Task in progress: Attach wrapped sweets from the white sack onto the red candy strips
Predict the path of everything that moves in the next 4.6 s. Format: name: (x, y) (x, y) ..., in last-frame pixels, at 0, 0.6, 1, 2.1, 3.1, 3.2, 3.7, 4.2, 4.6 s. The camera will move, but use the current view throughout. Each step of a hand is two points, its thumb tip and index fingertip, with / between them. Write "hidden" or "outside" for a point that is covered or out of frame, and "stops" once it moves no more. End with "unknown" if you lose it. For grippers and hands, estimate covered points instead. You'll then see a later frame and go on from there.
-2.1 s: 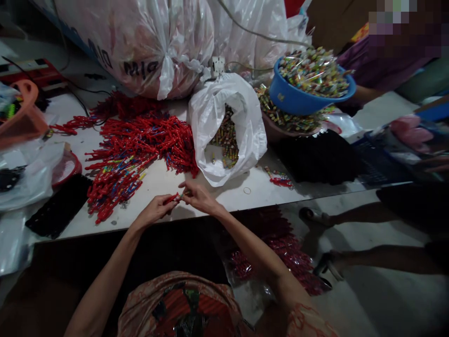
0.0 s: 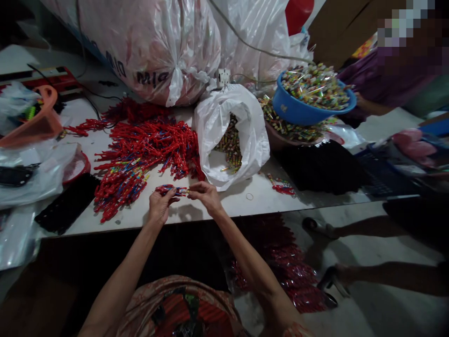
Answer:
bunch of red candy strips: hidden (174, 165) (181, 165) (173, 191) hidden hidden hidden hidden hidden
bunch of red candy strips: hidden hidden hidden hidden (180, 170) (178, 174) (183, 194) (192, 198) (183, 198)
handful of wrapped sweets: hidden hidden (217, 174) (189, 190) hidden hidden hidden hidden hidden
handful of wrapped sweets: hidden hidden hidden hidden hidden hidden (217, 163) (201, 176) (193, 186)
left hand: (178, 186)/(173, 187) (175, 171)/(180, 168) (183, 164)/(182, 162) (181, 189)/(172, 187) (185, 176)/(187, 175) (184, 177)/(186, 176) (186, 187)/(186, 186) (191, 189)/(191, 187) (189, 190)/(184, 190)
right hand: (185, 193)/(188, 189) (223, 166)/(220, 166) (214, 167)/(217, 170) (189, 191)/(192, 190) (224, 166)/(224, 159) (222, 169)/(223, 162) (218, 167)/(217, 164) (192, 178)/(193, 172) (183, 187)/(186, 186)

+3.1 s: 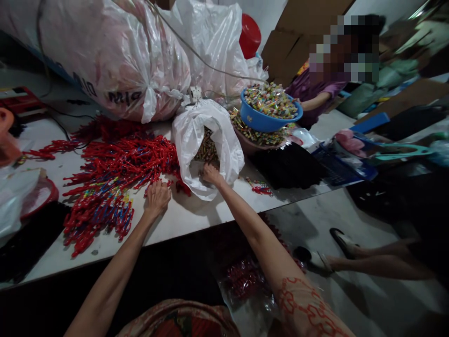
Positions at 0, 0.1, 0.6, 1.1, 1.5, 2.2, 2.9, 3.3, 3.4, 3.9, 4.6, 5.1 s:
bunch of red candy strips: (161, 184) (160, 188) (165, 209) (175, 212) (167, 213) (158, 224) (164, 228) (150, 238) (150, 231) hidden hidden hidden
bunch of red candy strips: hidden hidden hidden hidden hidden hidden hidden hidden hidden (145, 182) (153, 216) (157, 224)
handful of wrapped sweets: hidden hidden (198, 173) (182, 188) (176, 199) (180, 203) (179, 206) (166, 213) (164, 213) (172, 201) (180, 194) (175, 206)
left hand: (167, 190)/(169, 188) (166, 190)/(168, 190) (167, 201)/(168, 201) (174, 202)/(174, 200) (171, 204)/(166, 205) (165, 217)/(162, 219) (170, 230)/(172, 229) (158, 237)/(159, 240) (158, 234)/(159, 233) (146, 182)/(146, 184) (159, 206)/(158, 210) (162, 222)/(163, 227)
right hand: (205, 175)/(204, 168) (203, 178)/(203, 172) (200, 177)/(198, 174) (173, 191)/(174, 185) (165, 202)/(169, 200) (173, 209)/(177, 205) (173, 221)/(174, 214) (157, 228)/(162, 221) (155, 227)/(161, 219) (166, 202)/(173, 204) (171, 197)/(175, 198) (168, 212)/(170, 212)

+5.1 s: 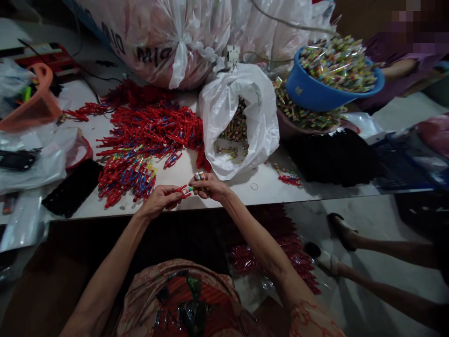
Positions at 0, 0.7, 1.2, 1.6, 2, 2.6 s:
bunch of red candy strips: (180, 194) (152, 164) hidden hidden hidden hidden
bunch of red candy strips: hidden hidden (177, 166) (188, 199) (187, 199) (157, 188)
handful of wrapped sweets: (199, 180) (193, 177) (212, 176) (208, 184) (204, 186) (196, 177)
left hand: (185, 193)/(185, 197) (164, 161)/(161, 159) (183, 167)/(184, 169) (196, 198)/(196, 204) (193, 203)/(194, 208) (155, 183)/(157, 179)
right hand: (191, 184)/(192, 185) (187, 178)/(189, 177) (204, 174)/(205, 175) (200, 191)/(198, 189) (195, 193)/(196, 192) (186, 178)/(184, 173)

